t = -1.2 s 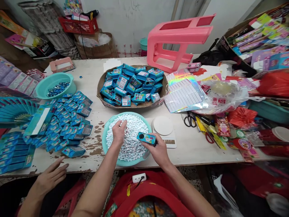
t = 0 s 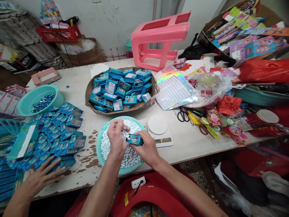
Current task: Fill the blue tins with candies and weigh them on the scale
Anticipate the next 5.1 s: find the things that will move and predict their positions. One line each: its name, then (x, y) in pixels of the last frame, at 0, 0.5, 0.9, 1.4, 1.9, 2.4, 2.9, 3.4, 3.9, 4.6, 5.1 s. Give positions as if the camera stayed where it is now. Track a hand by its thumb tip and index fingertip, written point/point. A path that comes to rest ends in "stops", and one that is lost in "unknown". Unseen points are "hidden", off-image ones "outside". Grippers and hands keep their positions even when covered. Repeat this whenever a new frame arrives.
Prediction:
blue candy tin: (134, 140) (134, 139) (134, 139) (136, 143) (138, 138) (162, 122) stops
blue candy tin: hidden hidden hidden hidden hidden hidden (130, 94) (162, 153) (169, 166) (167, 167) (167, 162)
left hand: (122, 120)/(122, 123) (121, 121)/(125, 122) (125, 120)/(127, 121) (137, 124)/(136, 123) (124, 122)/(125, 125) (131, 104)/(131, 95) (133, 97)/(130, 92) (138, 129)/(136, 123) (134, 130)/(132, 128) (119, 125)/(118, 126) (115, 125)/(116, 126)
right hand: (131, 144)/(133, 137) (131, 144)/(133, 136) (132, 144)/(135, 135) (132, 143)/(134, 137) (137, 143)/(141, 133) (161, 121)/(165, 118) (170, 122)/(175, 114) (161, 153)/(162, 148) (167, 165)/(168, 161) (167, 165)/(165, 162) (171, 165)/(168, 158)

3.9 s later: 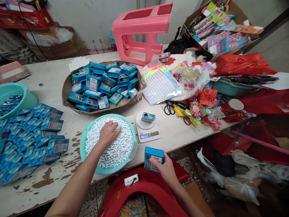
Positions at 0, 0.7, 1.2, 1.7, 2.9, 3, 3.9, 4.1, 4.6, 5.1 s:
blue candy tin: (154, 159) (153, 160) (154, 155) (149, 152) (113, 141) (113, 140) (115, 136) (114, 136) (131, 142) (132, 138)
left hand: (120, 127)/(118, 126) (101, 124)/(101, 125) (97, 125)/(98, 126) (91, 126)/(97, 128) (95, 124)/(97, 131) (96, 123)/(98, 130) (100, 118)/(103, 121) (99, 119)/(103, 121) (116, 132)/(115, 126) (116, 130)/(114, 130)
right hand: (151, 159)/(154, 155) (153, 158)/(152, 155) (158, 157)/(155, 151) (151, 157)/(150, 147) (109, 145)/(111, 136) (109, 145)/(112, 135) (109, 141)/(112, 131) (109, 141)/(112, 131) (130, 147)/(133, 138) (131, 143)/(134, 135)

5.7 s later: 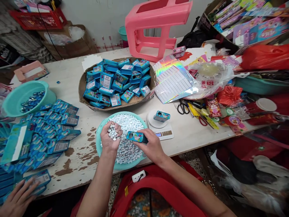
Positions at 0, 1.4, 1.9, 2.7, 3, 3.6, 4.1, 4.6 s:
blue candy tin: (136, 137) (137, 136) (138, 140) (146, 139) (149, 139) (136, 138) (147, 137) (184, 137)
left hand: (113, 122)/(114, 125) (126, 117)/(126, 121) (124, 118)/(125, 119) (133, 128)/(131, 124) (134, 127)/(130, 128) (117, 120)/(121, 128) (112, 116)/(115, 120) (165, 112)/(162, 113)
right hand: (134, 142)/(137, 133) (132, 141)/(134, 132) (134, 142)/(137, 132) (146, 146)/(149, 135) (148, 144)/(150, 135) (133, 142)/(135, 134) (146, 143)/(149, 132) (184, 140)/(185, 134)

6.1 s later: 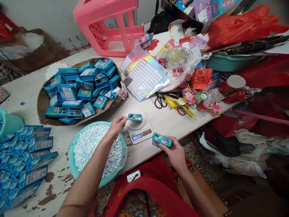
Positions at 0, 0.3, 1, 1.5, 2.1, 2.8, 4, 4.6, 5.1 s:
blue candy tin: (162, 141) (163, 141) (163, 139) (162, 140) (163, 140) (159, 142) (155, 142) (160, 139) (160, 136)
left hand: (129, 118)/(128, 120) (126, 119)/(130, 117) (130, 114)/(133, 113) (132, 117)/(133, 116) (134, 116)/(134, 116) (104, 138)/(104, 136) (99, 144)/(100, 144) (105, 136)/(105, 136) (129, 116)/(131, 114)
right hand: (162, 144)/(165, 137) (163, 144)/(166, 137) (162, 142)/(166, 136) (162, 143)/(165, 137) (162, 142)/(165, 137) (156, 145)/(160, 138) (153, 145)/(157, 138) (159, 141)/(162, 135) (159, 138)/(162, 132)

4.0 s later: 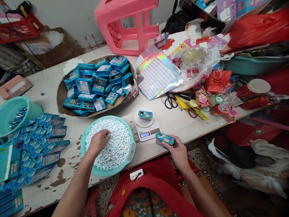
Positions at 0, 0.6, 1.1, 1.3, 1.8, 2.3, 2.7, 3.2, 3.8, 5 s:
blue candy tin: (145, 115) (145, 115) (145, 115) (147, 115) (51, 152) (67, 157) stops
blue candy tin: (165, 140) (170, 137) (170, 134) (167, 131) (145, 117) (144, 117) (144, 117) (136, 122) (115, 140) (143, 115)
left hand: (110, 136)/(110, 136) (116, 129)/(116, 129) (141, 112)/(143, 110) (146, 116)/(147, 111) (62, 148)/(55, 149) (78, 142)/(75, 139) (115, 135)/(116, 131) (91, 132)/(93, 134) (82, 126)/(90, 136) (115, 82)/(109, 76)
right hand: (164, 142)/(167, 136) (170, 139)/(173, 134) (170, 136)/(173, 131) (167, 133)/(170, 128) (143, 120)/(146, 113) (164, 127)/(166, 124) (158, 126)/(160, 123) (131, 127)/(134, 119) (108, 144)/(108, 136) (143, 118)/(145, 110)

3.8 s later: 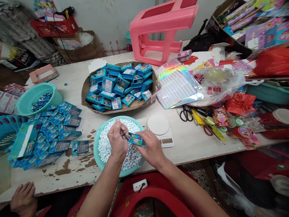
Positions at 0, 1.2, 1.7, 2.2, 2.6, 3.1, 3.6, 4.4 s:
blue candy tin: (136, 140) (160, 122) (160, 122) (160, 122) (160, 122) (160, 122) (160, 122) (163, 120)
blue candy tin: hidden hidden hidden (120, 101) (149, 158) (176, 162) (185, 153) (181, 152)
left hand: (119, 120)/(123, 130) (140, 85)/(136, 79) unknown
right hand: (134, 142)/(134, 135) (163, 124)/(166, 117) (186, 135)/(185, 130) (174, 141)/(175, 134) (148, 162)/(148, 151) (172, 164)/(174, 157) (181, 154)/(184, 149) (179, 151)/(182, 146)

